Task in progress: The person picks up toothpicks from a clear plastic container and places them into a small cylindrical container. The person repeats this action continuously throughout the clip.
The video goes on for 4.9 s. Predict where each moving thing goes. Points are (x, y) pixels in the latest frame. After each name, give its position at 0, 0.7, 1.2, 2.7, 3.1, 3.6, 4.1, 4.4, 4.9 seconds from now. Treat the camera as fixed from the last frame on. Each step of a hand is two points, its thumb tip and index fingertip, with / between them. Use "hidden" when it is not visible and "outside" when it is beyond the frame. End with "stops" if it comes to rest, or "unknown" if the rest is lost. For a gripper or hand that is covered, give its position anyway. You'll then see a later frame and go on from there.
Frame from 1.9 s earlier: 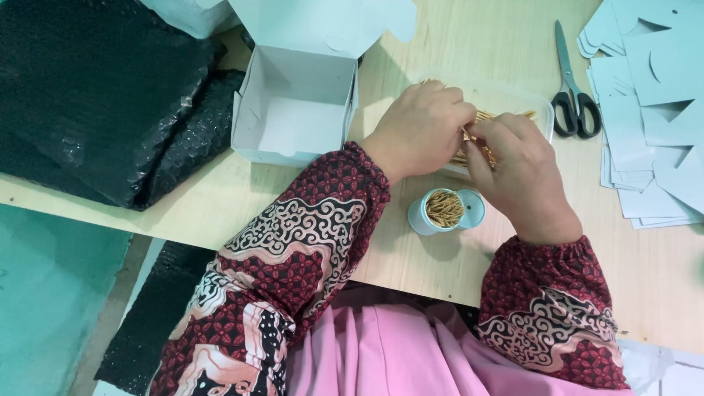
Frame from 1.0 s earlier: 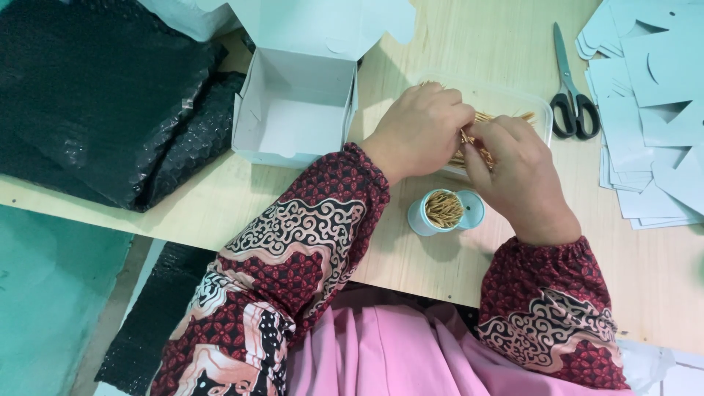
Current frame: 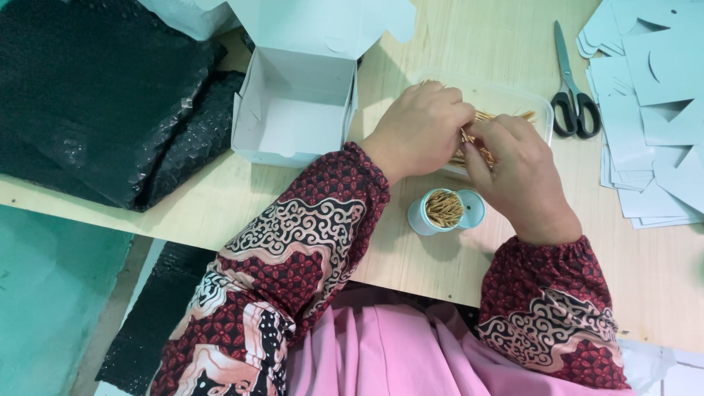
left hand: (460, 123)/(461, 128) (463, 123)/(460, 131) (466, 122)/(461, 127) (449, 126)/(451, 132) (452, 122)/(462, 128) (455, 115)/(464, 126) (458, 115)/(467, 124) (459, 113)/(470, 124) (456, 112)/(473, 119)
right hand: (461, 142)/(468, 133) (460, 141)/(467, 134) (465, 143)/(472, 134) (475, 155)/(465, 163) (466, 164)/(459, 164) (447, 160)/(451, 155) (443, 164)/(460, 155) (449, 165)/(458, 158) (456, 160)/(464, 157)

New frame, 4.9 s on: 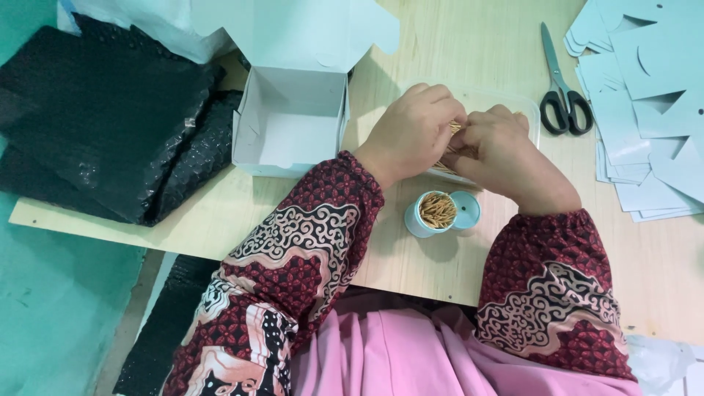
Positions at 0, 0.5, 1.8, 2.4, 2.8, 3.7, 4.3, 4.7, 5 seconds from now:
small bunch of wooden toothpicks: (455, 128) (468, 110) (457, 95) (467, 104) (473, 107) (464, 100) (467, 102) stops
left hand: (445, 117)/(462, 122) (464, 107)/(479, 94) (468, 101)/(476, 91) (474, 111)/(483, 107) (482, 118)/(488, 111) (472, 100)/(476, 101) (480, 105)/(483, 109) (484, 114)/(486, 119) (473, 105)/(478, 111)
right hand: (449, 162)/(457, 158) (473, 134)/(477, 129) (481, 117)/(485, 102) (469, 126)/(475, 127) (476, 120)/(482, 128) (452, 136)/(471, 124) (452, 144)/(474, 129) (449, 141)/(475, 135) (453, 144)/(472, 135)

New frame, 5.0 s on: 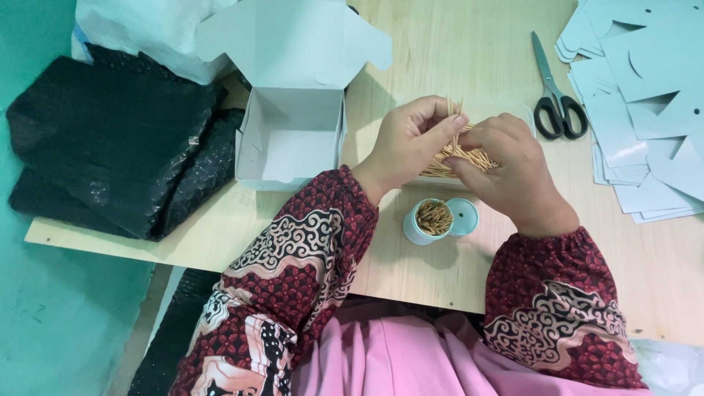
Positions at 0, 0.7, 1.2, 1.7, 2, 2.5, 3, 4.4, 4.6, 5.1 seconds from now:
small bunch of wooden toothpicks: (455, 117) (474, 135) (480, 142) (459, 194) (451, 199) (437, 204) (434, 209) stops
left hand: (460, 117)/(465, 122) (470, 146)/(476, 142) (478, 152)/(478, 155) (466, 199)/(451, 199) (445, 201)/(441, 203) (424, 191)/(442, 191) (426, 181)/(438, 186) (423, 195)/(429, 206) stops
right hand: (444, 155)/(462, 145) (487, 127)/(490, 115) (480, 140)/(481, 129) (461, 195)/(463, 190) (454, 197)/(455, 192) (439, 202)/(445, 197) (448, 200)/(442, 194) (450, 198)/(442, 201) stops

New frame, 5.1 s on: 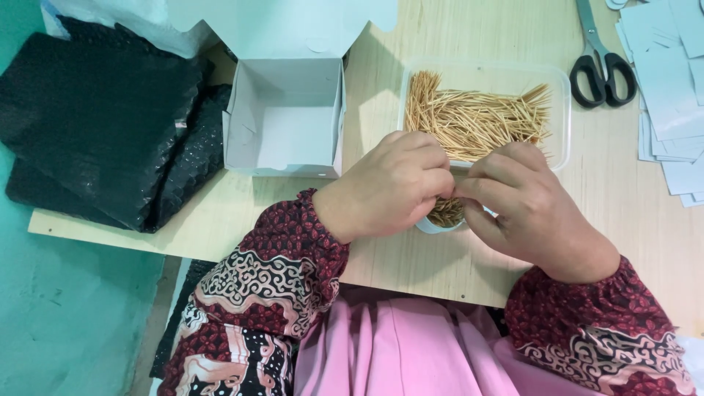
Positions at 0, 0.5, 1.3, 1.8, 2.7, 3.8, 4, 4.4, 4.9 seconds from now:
left hand: (438, 187)/(440, 194) (439, 183)/(445, 192) (452, 113)/(458, 120) (458, 130)/(449, 123) (447, 129)/(437, 129) (459, 125)/(456, 126) (460, 118)/(455, 120) (466, 120)/(457, 119) (472, 124)/(465, 119)
right hand: (466, 188)/(458, 192) (472, 182)/(462, 189) (497, 115)/(501, 136) (474, 137)/(483, 130) (478, 115)/(481, 109) (515, 96)/(515, 88) (491, 121)/(502, 109) (483, 132)/(484, 111) (489, 130)/(483, 124)

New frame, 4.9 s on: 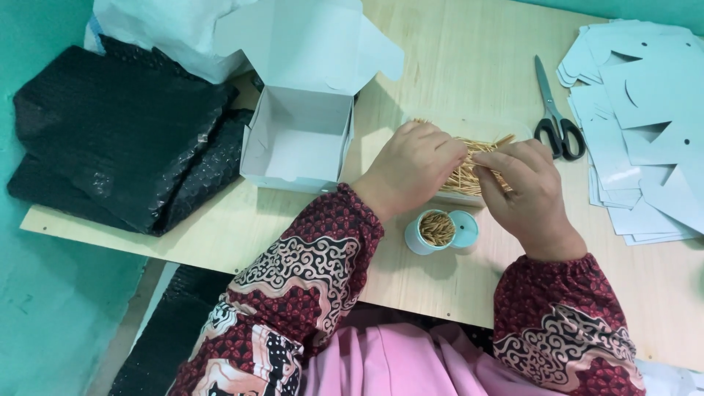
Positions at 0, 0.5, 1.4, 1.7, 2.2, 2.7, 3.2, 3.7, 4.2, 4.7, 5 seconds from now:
small bunch of wooden toothpicks: (469, 155) (469, 153) (472, 158) (471, 160) (468, 161) (466, 165) (466, 165) (468, 165) (464, 153) (478, 169) (478, 172)
left hand: (464, 157)/(458, 154) (462, 157)/(464, 153) (463, 161)/(468, 154) (465, 162)/(465, 156) (462, 162)/(463, 158) (462, 165)/(462, 159) (464, 162)/(458, 161) (454, 158)/(451, 170) (460, 150)/(461, 151) (476, 169)/(479, 171) (475, 172)/(475, 179)
right hand: (477, 163)/(474, 158) (495, 163)/(481, 157) (481, 164)/(478, 160) (477, 165)/(476, 163) (472, 169)/(473, 165) (468, 170)/(472, 165) (470, 170)/(471, 166) (475, 165)/(475, 167) (498, 161)/(489, 149) (442, 203)/(499, 140) (437, 197)/(513, 141)

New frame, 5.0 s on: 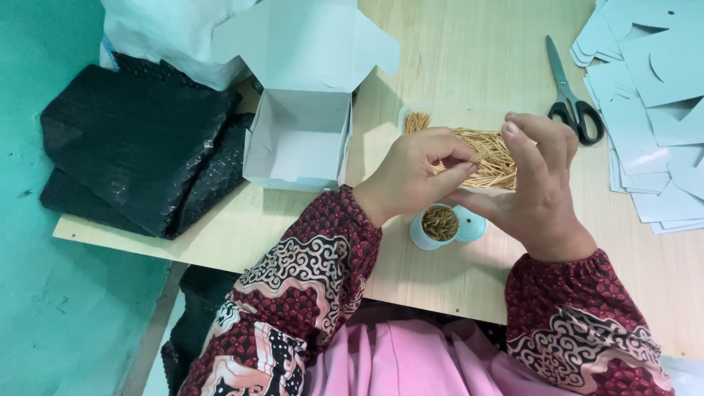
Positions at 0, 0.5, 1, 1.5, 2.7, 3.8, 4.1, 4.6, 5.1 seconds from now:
small bunch of wooden toothpicks: (476, 164) (477, 167) (475, 169) (462, 189) (440, 208) stops
left hand: (472, 163)/(473, 171) (473, 170)/(469, 177) (476, 171)/(472, 175) (463, 200)/(461, 199) (451, 229)/(437, 207) (444, 218)/(438, 203) (447, 225)/(436, 205) (450, 223)/(435, 201) (451, 220)/(435, 201)
right hand: (436, 192)/(506, 130) (436, 187)/(483, 139) (441, 177)/(483, 138) (468, 192)/(468, 180) (445, 210)/(451, 209) (444, 214)/(448, 214) (442, 216)/(452, 215) (443, 214)/(449, 208) (445, 209)/(451, 209)

